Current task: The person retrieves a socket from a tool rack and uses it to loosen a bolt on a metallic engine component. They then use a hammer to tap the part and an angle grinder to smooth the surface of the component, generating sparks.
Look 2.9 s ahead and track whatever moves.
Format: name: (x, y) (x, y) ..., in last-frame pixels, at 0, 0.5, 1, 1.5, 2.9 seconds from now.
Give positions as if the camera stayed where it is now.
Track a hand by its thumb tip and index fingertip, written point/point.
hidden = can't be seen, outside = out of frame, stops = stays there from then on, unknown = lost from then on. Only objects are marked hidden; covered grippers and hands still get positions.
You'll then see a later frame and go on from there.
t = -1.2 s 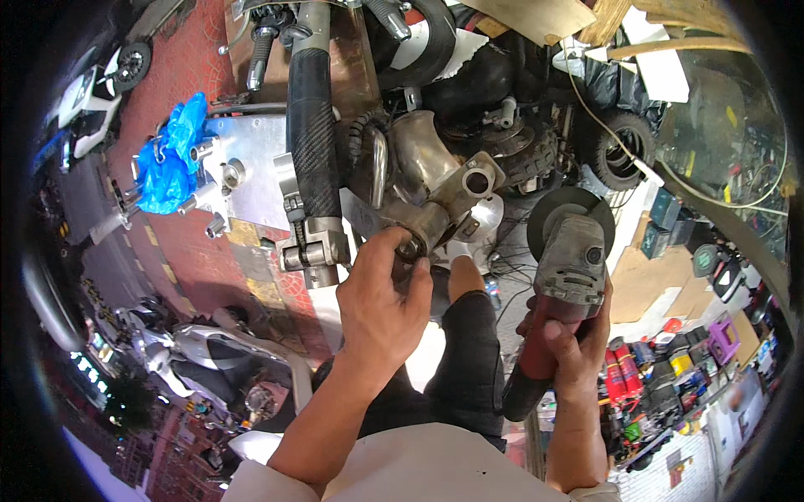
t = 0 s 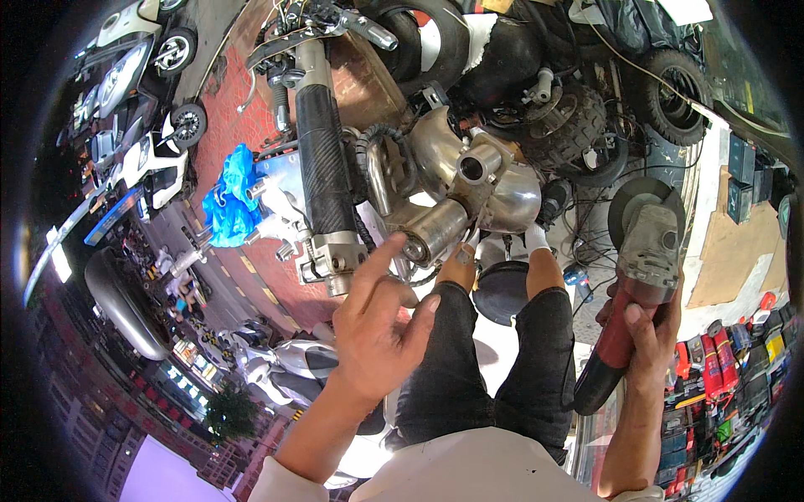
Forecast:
red and black angle grinder: (636, 294) (662, 248) (642, 206) (632, 248) (609, 242)
left hand: (429, 296)/(406, 301) (585, 370)/(606, 295) (587, 258)/(598, 224) (588, 299)/(599, 248) (572, 273)/(576, 237)
right hand: (631, 313)/(656, 254) (700, 214)/(681, 192) (679, 190)/(664, 162) (670, 232)/(658, 203) (607, 239)/(605, 219)

